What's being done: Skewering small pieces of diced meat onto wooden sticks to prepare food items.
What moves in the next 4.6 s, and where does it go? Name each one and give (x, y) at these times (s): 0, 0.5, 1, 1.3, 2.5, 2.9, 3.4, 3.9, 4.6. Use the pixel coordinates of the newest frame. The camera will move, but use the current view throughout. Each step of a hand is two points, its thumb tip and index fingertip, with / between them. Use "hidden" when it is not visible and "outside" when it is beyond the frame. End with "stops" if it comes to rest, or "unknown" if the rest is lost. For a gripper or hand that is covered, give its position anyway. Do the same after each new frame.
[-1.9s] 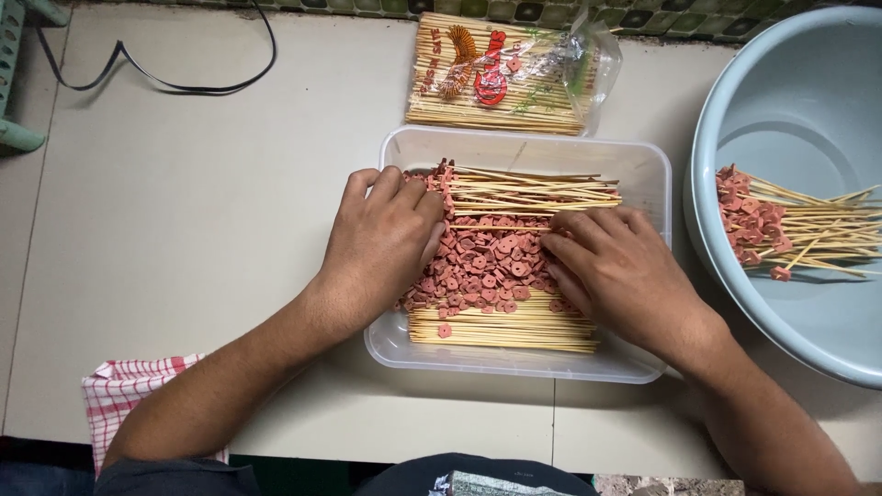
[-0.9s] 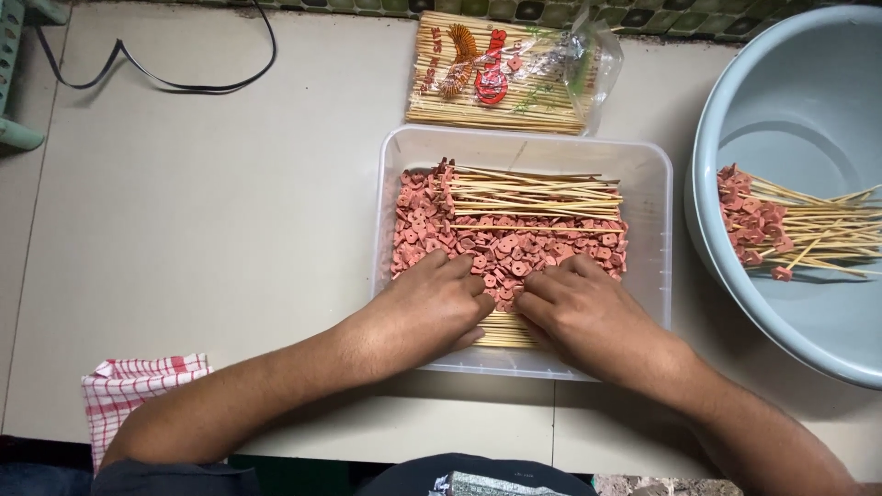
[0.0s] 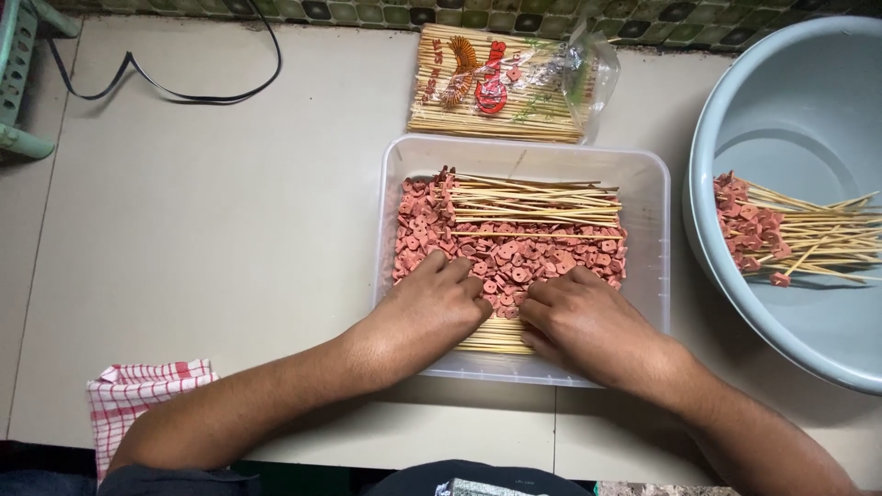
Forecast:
wooden skewer: hidden hidden (539, 288) (557, 279) (630, 312) (654, 311) (659, 312) (658, 312) (665, 308)
left hand: (473, 306)/(472, 312) (480, 309)/(476, 308) (492, 278)/(477, 272) (477, 260)/(468, 253) (501, 279)/(491, 283) (478, 288)/(472, 272) (446, 280)/(457, 281) (448, 274)/(450, 275) (504, 283)/(502, 278)
right hand: (528, 332)/(531, 321) (524, 323)/(525, 317) (544, 295)/(537, 288) (571, 289)/(571, 278) (549, 305)/(538, 295) (566, 303)/(556, 287) (567, 301)/(558, 285) (564, 298)/(556, 288) (579, 296)/(570, 283)

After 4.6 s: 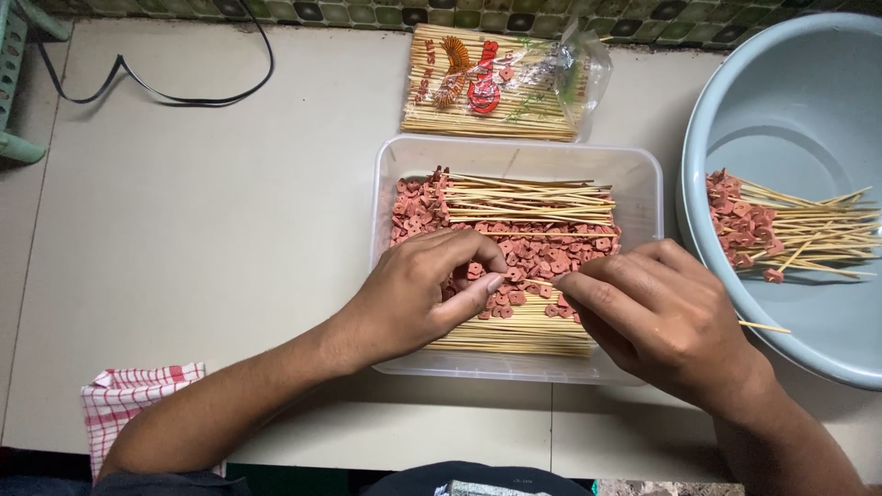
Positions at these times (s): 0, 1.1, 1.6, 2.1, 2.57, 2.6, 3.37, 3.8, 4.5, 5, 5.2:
wooden skewer: (657, 306) (650, 310) (644, 312) (636, 309) (637, 307) (636, 307) (589, 280) (542, 241) (527, 237) stops
small pink meat slice: (506, 277) (518, 293) (519, 297) (519, 295) (521, 293) (521, 293) (477, 260) (442, 223) (434, 227) hidden hidden
left hand: (498, 283)/(496, 277) (506, 292)/(522, 281) (511, 299)/(527, 288) (511, 304)/(531, 284) (504, 294)/(530, 275) (504, 294)/(530, 276) (469, 269)/(495, 242) (436, 218)/(446, 201) (419, 235)/(424, 230) stops
right hand: (572, 294)/(563, 282) (569, 303)/(558, 289) (561, 307)/(548, 293) (553, 306)/(542, 293) (556, 305)/(544, 289) (555, 306)/(544, 289) (571, 287)/(558, 266) (594, 256)/(552, 250) (556, 265)/(536, 247) stops

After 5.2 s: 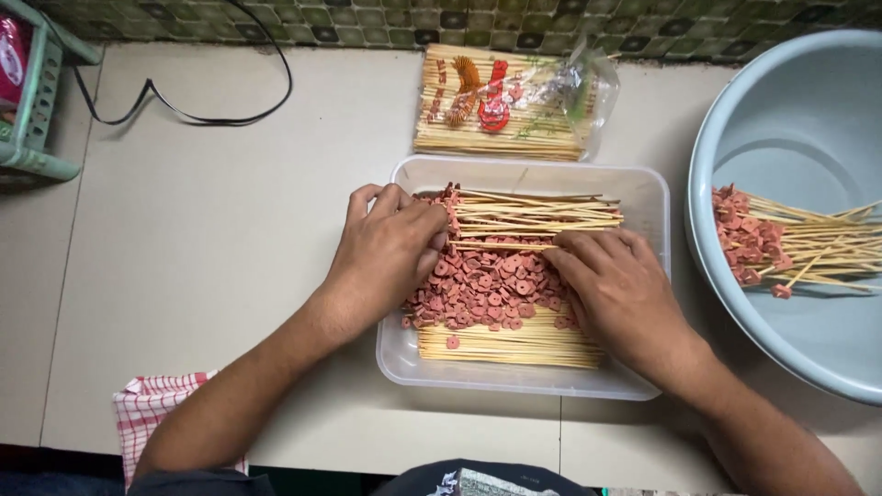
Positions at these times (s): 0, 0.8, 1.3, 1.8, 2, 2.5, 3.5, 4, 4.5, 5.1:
wooden skewer: hidden hidden hidden hidden hidden hidden hidden (541, 310) (564, 285) (575, 281)
left hand: (430, 244)/(435, 245) (451, 251)/(450, 236) (495, 332)/(493, 317) (479, 355)/(483, 330) (480, 347)/(482, 328) (479, 336)/(480, 324) (480, 319)/(483, 320) (498, 310)/(487, 297) (471, 272)/(462, 269) (471, 265)/(462, 266)
right hand: (564, 277)/(550, 260) (563, 281)/(553, 260) (532, 332)/(529, 330) (525, 350)/(528, 332) (524, 345)/(527, 333) (531, 341)/(534, 334) (535, 338)/(538, 331) (532, 316)/(541, 316) (588, 286)/(592, 283) (593, 280)/(598, 279)

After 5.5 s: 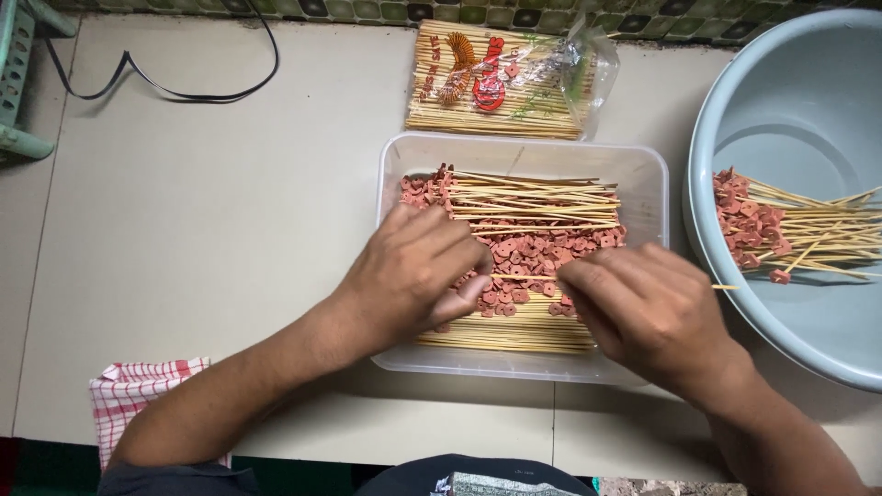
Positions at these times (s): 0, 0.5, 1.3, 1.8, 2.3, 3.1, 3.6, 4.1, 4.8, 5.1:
wooden skewer: (612, 281) (630, 303) (649, 292) (653, 291) (670, 292) (655, 299) (652, 299) (634, 303) (650, 300) (636, 297)
left hand: (482, 269)/(479, 263) (501, 291)/(493, 289) (441, 278)/(457, 275) (467, 291)/(469, 277) (510, 298)/(497, 287) (511, 310)/(521, 284) (516, 317)/(517, 293) (520, 325)/(517, 296) (515, 287)/(505, 282) (502, 289)/(498, 290)
right hand: (564, 283)/(564, 273) (544, 306)/(538, 295) (552, 289)/(557, 283) (556, 285)/(561, 279) (574, 282)/(577, 277) (560, 294)/(562, 287) (555, 295)/(556, 290) (545, 305)/(541, 296) (556, 293)/(561, 286) (548, 294)/(549, 289)

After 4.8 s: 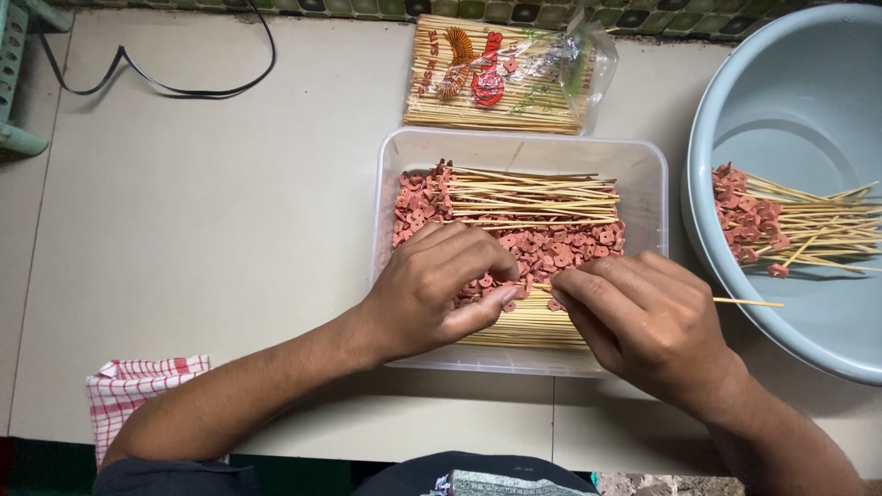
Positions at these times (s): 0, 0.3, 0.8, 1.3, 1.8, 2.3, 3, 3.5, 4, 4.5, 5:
wooden skewer: (650, 295) (637, 292) (568, 255) (529, 225) stops
small pink meat slice: (526, 285) (517, 288) (460, 242) (440, 229) hidden hidden hidden hidden hidden hidden hidden
left hand: (516, 282)/(506, 277) (502, 285)/(499, 286) (440, 236)/(432, 237) (432, 211)/(426, 206) (434, 207)/(423, 201) (434, 208)/(421, 204) (436, 211)/(421, 205) (480, 276)/(472, 259) (494, 323)/(488, 303) (486, 319)/(483, 303) (482, 322)/(481, 303)
right hand: (557, 288)/(562, 282) (549, 289)/(550, 285) (601, 266)/(590, 265) (552, 244)/(547, 229) (546, 257)/(538, 225) (539, 265)/(533, 222) (537, 267)/(534, 226) (537, 273)/(525, 238) (518, 316)/(520, 311) stops

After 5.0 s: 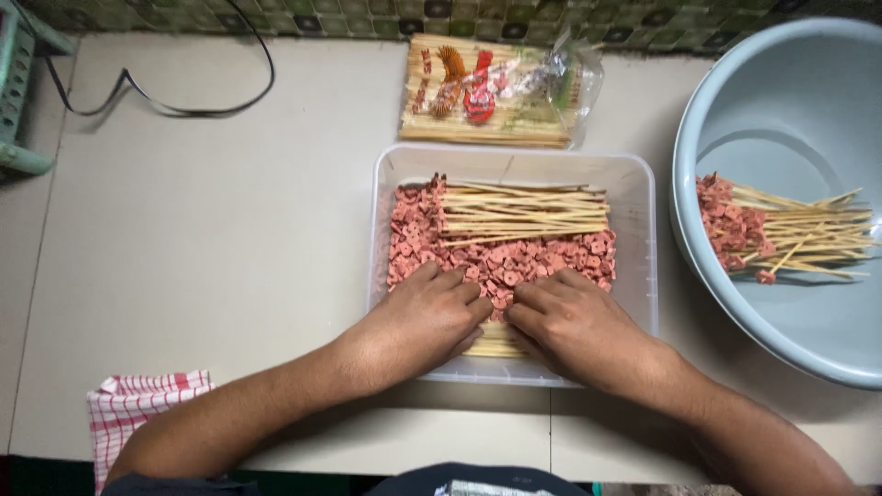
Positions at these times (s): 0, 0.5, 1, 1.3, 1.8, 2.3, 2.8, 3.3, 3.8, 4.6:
wooden skewer: hidden hidden hidden hidden hidden hidden hidden hidden (537, 310) (563, 282)
left hand: (478, 332)/(476, 313) (476, 329)/(472, 313) (475, 327)/(472, 313) (474, 328)/(470, 313) (465, 328)/(464, 314) (465, 323)/(464, 312) (463, 315)/(463, 315) (466, 313)/(469, 307) (486, 310)/(477, 295) (448, 272)/(441, 262)
right hand: (512, 329)/(511, 318) (516, 326)/(512, 318) (515, 324)/(512, 320) (516, 325)/(514, 321) (519, 328)/(514, 321) (521, 330)/(514, 323) (522, 333)/(517, 324) (517, 332)/(515, 322) (512, 311)/(507, 306) (541, 283)/(539, 276)

